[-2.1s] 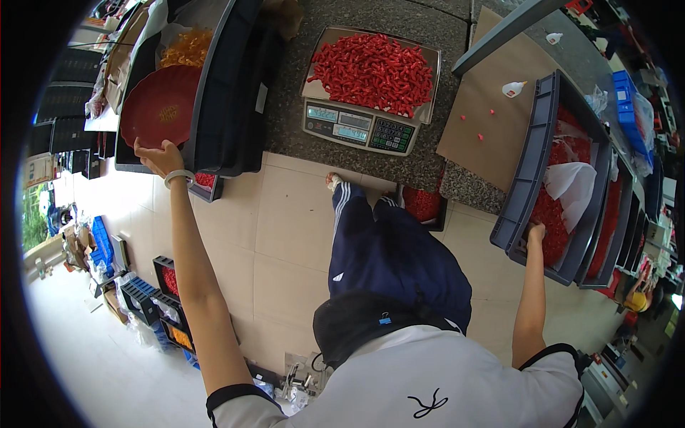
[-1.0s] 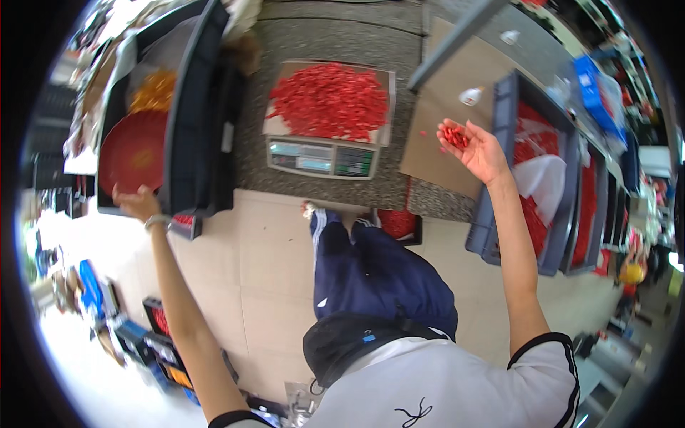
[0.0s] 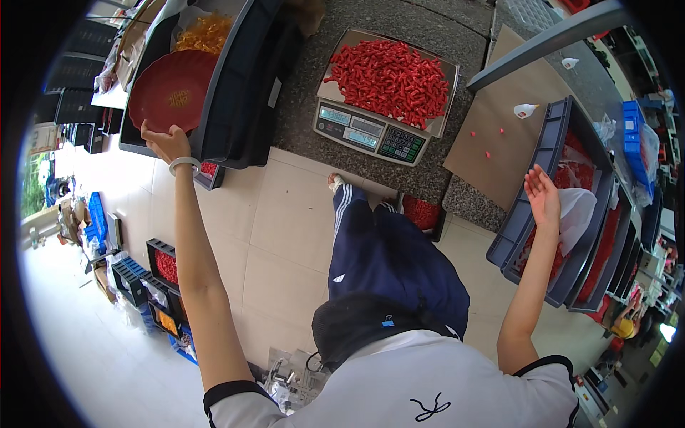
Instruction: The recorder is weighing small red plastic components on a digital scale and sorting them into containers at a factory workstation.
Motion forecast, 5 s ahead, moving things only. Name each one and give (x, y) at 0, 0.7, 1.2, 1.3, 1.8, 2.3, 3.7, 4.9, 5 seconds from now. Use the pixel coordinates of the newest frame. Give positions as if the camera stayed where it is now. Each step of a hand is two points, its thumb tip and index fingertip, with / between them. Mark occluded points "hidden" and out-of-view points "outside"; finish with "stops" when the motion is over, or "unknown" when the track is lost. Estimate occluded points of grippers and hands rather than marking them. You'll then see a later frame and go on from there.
right hand: (542, 174)/(535, 166) (541, 167)/(536, 159) (542, 182)/(543, 177) (497, 154)/(498, 148) (427, 112)/(430, 107) (445, 112)/(449, 110) (601, 226)/(599, 222) (602, 210)/(607, 205) (601, 210)/(608, 204)

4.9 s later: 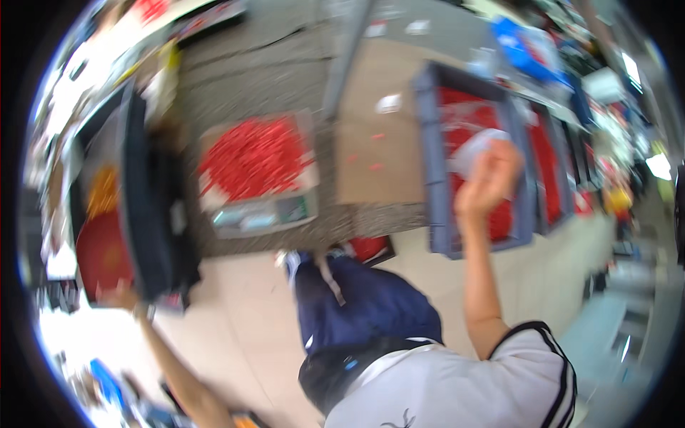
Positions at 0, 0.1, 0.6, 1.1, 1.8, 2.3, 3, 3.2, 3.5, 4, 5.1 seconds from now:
red plastic bowl: (105, 257) (114, 243) (109, 249) (108, 246) (79, 247) (162, 278) (205, 257) (225, 222) (215, 219) (226, 176) (219, 163)
metal scale tray: (257, 159) (257, 159) (257, 159) (261, 155) (257, 155) (257, 156) (249, 148) (266, 168) (255, 181) (248, 130) (151, 136)
batch of red plastic components: (254, 158) (254, 158) (254, 158) (254, 158) (255, 156) (255, 157) (247, 153) (270, 165) (263, 176) (222, 173) (219, 164)
left hand: (125, 267)/(111, 270) (124, 272)/(106, 273) (123, 279)/(103, 280) (121, 274)/(99, 275) (117, 293)/(110, 303) (169, 337)/(171, 321) (202, 296)/(196, 282) (222, 258)/(211, 249) (218, 244)/(207, 231) (218, 213)/(201, 203) (210, 201)/(197, 191)
right hand: (492, 153)/(496, 144) (492, 153)/(498, 142) (442, 132)/(444, 121) (324, 144)/(329, 143) (301, 142)/(308, 152) (299, 134)/(296, 153) (327, 112)/(319, 136) (341, 116)/(334, 145) (330, 109)/(329, 132) (285, 73)/(301, 85) (237, 104)/(235, 88)

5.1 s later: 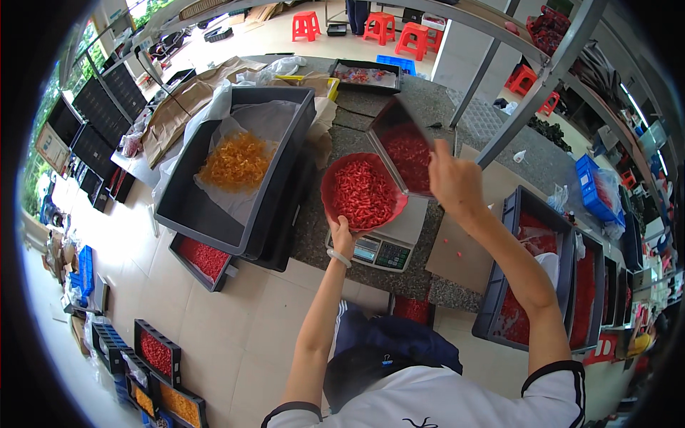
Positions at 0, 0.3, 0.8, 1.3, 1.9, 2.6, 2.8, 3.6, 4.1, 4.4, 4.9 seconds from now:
red plastic bowl: (364, 193) (325, 199) (374, 196) (485, 244) (515, 256) (543, 280) (551, 282) (578, 224) (593, 244) (596, 248) (594, 238)
metal scale tray: (405, 148) (449, 188) (405, 208) (391, 209) stops
batch of red plastic components: (363, 194) (325, 200) (361, 198) (489, 246) (522, 263) (547, 286) (555, 288) (579, 226) (588, 245) (591, 248) (589, 238)
left hand: (343, 214)/(333, 202) (308, 230)/(296, 217) (333, 229)/(326, 209) (465, 238)/(468, 227) (510, 263)/(513, 251) (542, 308)/(542, 301) (552, 311)/(552, 304) (582, 244)/(580, 232) (592, 265)/(585, 254) (593, 271)/(585, 261) (591, 260)/(583, 250)
right hand: (437, 164)/(441, 155) (475, 208)/(477, 203) (416, 219)/(422, 217) (536, 271)/(521, 259) outside outside outside (594, 336)/(594, 333) (595, 267)/(601, 260) (594, 256)/(600, 248) (596, 241)/(600, 237)

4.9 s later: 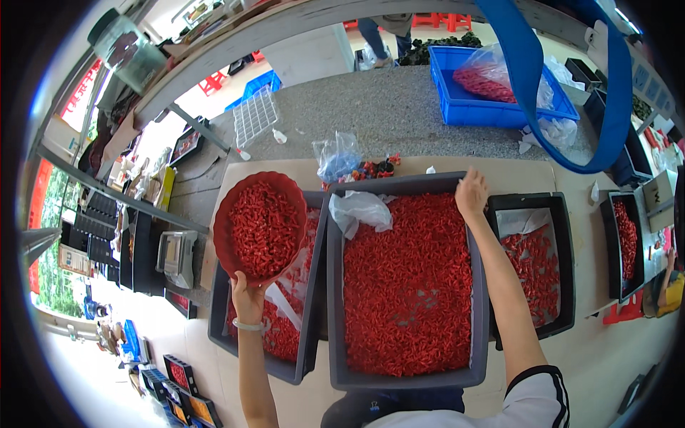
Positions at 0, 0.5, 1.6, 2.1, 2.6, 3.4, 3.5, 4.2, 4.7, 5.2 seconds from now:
red plastic bowl: (260, 228) (272, 223) hidden (276, 153) (302, 103) (346, 81) stops
batch of red plastic components: (262, 229) (274, 225) hidden hidden (302, 103) (346, 83) stops
small white glue bottle: (430, 170) (437, 171) (470, 174) (491, 176) (512, 178) stops
left hand: (237, 270)/(240, 255) (245, 267)/(246, 252) (279, 191)/(288, 182) (296, 151)/(304, 145) (283, 124)/(292, 117) (390, 274)/(372, 260) (400, 271)/(383, 256) (387, 308)/(378, 282) (266, 360)/(275, 357) (287, 358)/(285, 357)
right hand: (459, 180)/(468, 168) (431, 160)/(434, 154) (479, 178)/(477, 172) (502, 176)/(500, 167) (425, 251)/(445, 228) (418, 226)/(426, 210) (415, 237)/(420, 222) (425, 286)/(433, 263) (439, 379)/(433, 367) (434, 368)/(434, 367)

